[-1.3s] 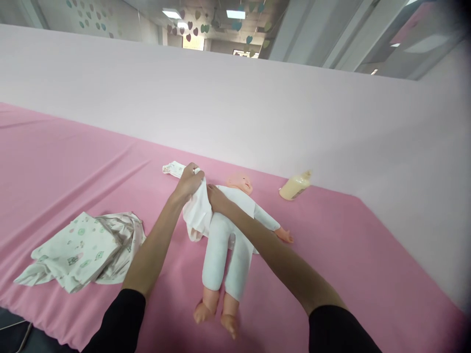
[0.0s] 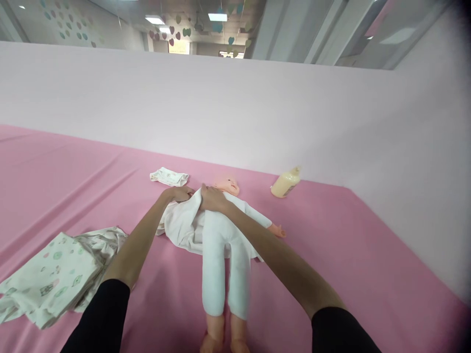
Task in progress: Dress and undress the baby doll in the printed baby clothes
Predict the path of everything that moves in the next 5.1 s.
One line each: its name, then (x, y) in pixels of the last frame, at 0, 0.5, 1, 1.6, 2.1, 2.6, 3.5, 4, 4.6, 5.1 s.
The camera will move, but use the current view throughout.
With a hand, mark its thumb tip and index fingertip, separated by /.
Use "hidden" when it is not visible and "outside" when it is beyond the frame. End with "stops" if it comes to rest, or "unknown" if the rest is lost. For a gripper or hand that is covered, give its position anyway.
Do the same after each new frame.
white printed baby shirt: (185, 221) (188, 216) (197, 211) (199, 207) (199, 206) (220, 207) (225, 208) (225, 208) (218, 208) (221, 210)
left hand: (188, 203)/(195, 202) (197, 192)/(199, 192) (218, 182)/(223, 184) (201, 204)/(197, 197) (201, 218)/(196, 222) (237, 227)/(236, 221) (258, 216)/(267, 210) (273, 215)/(270, 205) (269, 207)/(272, 198) (271, 208)/(270, 198)
right hand: (201, 207)/(201, 190) (240, 198)/(241, 203) (237, 197)/(233, 201) (237, 196)/(232, 200) (237, 196)/(233, 200) (238, 196)/(234, 200) (270, 228)/(270, 222) (302, 203)/(289, 207) (252, 210)/(250, 206) (265, 236)/(269, 235)

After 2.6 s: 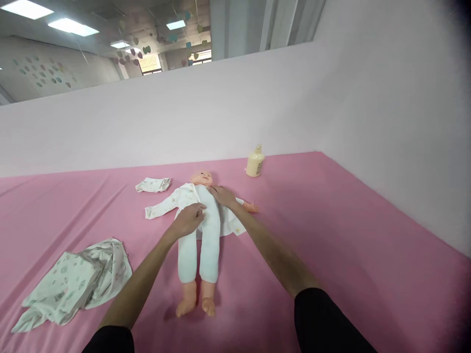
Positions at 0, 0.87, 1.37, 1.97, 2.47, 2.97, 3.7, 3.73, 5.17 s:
left hand: (202, 211)/(204, 207) (227, 199)/(234, 192) (238, 195)/(236, 187) (231, 189)/(233, 181) (231, 189)/(231, 181) (234, 194)/(234, 186) (235, 194)/(236, 185) (235, 193)/(236, 185) (236, 195)/(240, 186)
right hand: (209, 187)/(210, 191) (243, 207)/(243, 202) (258, 178)/(251, 185) (224, 195)/(222, 193) (236, 214)/(239, 212) (239, 215)/(246, 212) (249, 181)/(247, 184) (249, 178)/(246, 181) (236, 195)/(236, 185)

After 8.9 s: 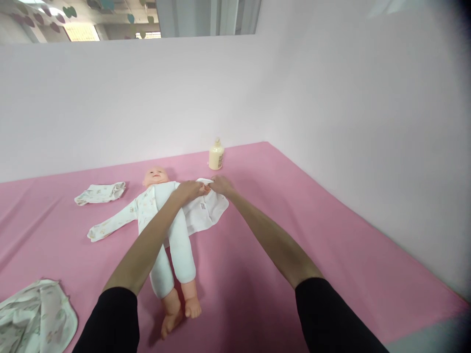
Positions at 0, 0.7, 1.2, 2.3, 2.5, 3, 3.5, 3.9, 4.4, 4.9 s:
white printed baby shirt: (148, 206) (148, 206) (148, 205) (149, 207) (149, 206) (149, 206) (151, 206) (152, 206) (158, 212) (156, 207)
left hand: (206, 192)/(201, 193) (203, 194)/(201, 193) (204, 191)/(198, 191) (200, 194)/(198, 191) (199, 194)/(199, 190) (193, 194)/(197, 190) (192, 190)/(193, 189) (191, 194)/(192, 191) (177, 202)/(172, 195) (159, 222)/(152, 217)
right hand: (211, 187)/(211, 189) (209, 184)/(211, 186) (208, 186)/(210, 187) (206, 187)/(208, 188) (206, 187)/(207, 188) (205, 186)/(207, 187) (200, 188)/(198, 189) (201, 190)/(201, 192) (198, 196)/(202, 199) (164, 206)/(156, 205)

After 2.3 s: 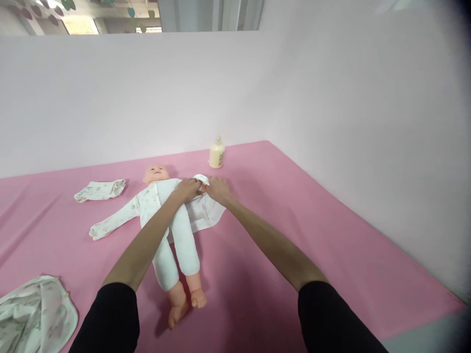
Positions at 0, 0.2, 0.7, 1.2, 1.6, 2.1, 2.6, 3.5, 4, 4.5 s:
white printed baby shirt: (150, 204) (150, 203) (150, 203) (152, 203) (153, 203) (160, 209) (158, 204) (166, 205) stops
left hand: (201, 192)/(199, 188) (200, 192)/(200, 188) (194, 192)/(198, 188) (193, 187)/(194, 187) (192, 192)/(193, 188) (178, 200)/(173, 192) (161, 219)/(153, 214) (171, 229)/(161, 229) (155, 224)/(146, 237) (154, 224)/(144, 238)
right hand: (207, 185)/(210, 186) (207, 185)/(209, 186) (207, 184)/(208, 185) (202, 186)/(199, 187) (203, 187)/(203, 189) (199, 194)/(203, 197) (166, 203)/(157, 202) (229, 195)/(225, 196) (226, 181)/(224, 184) (233, 189)/(231, 190)

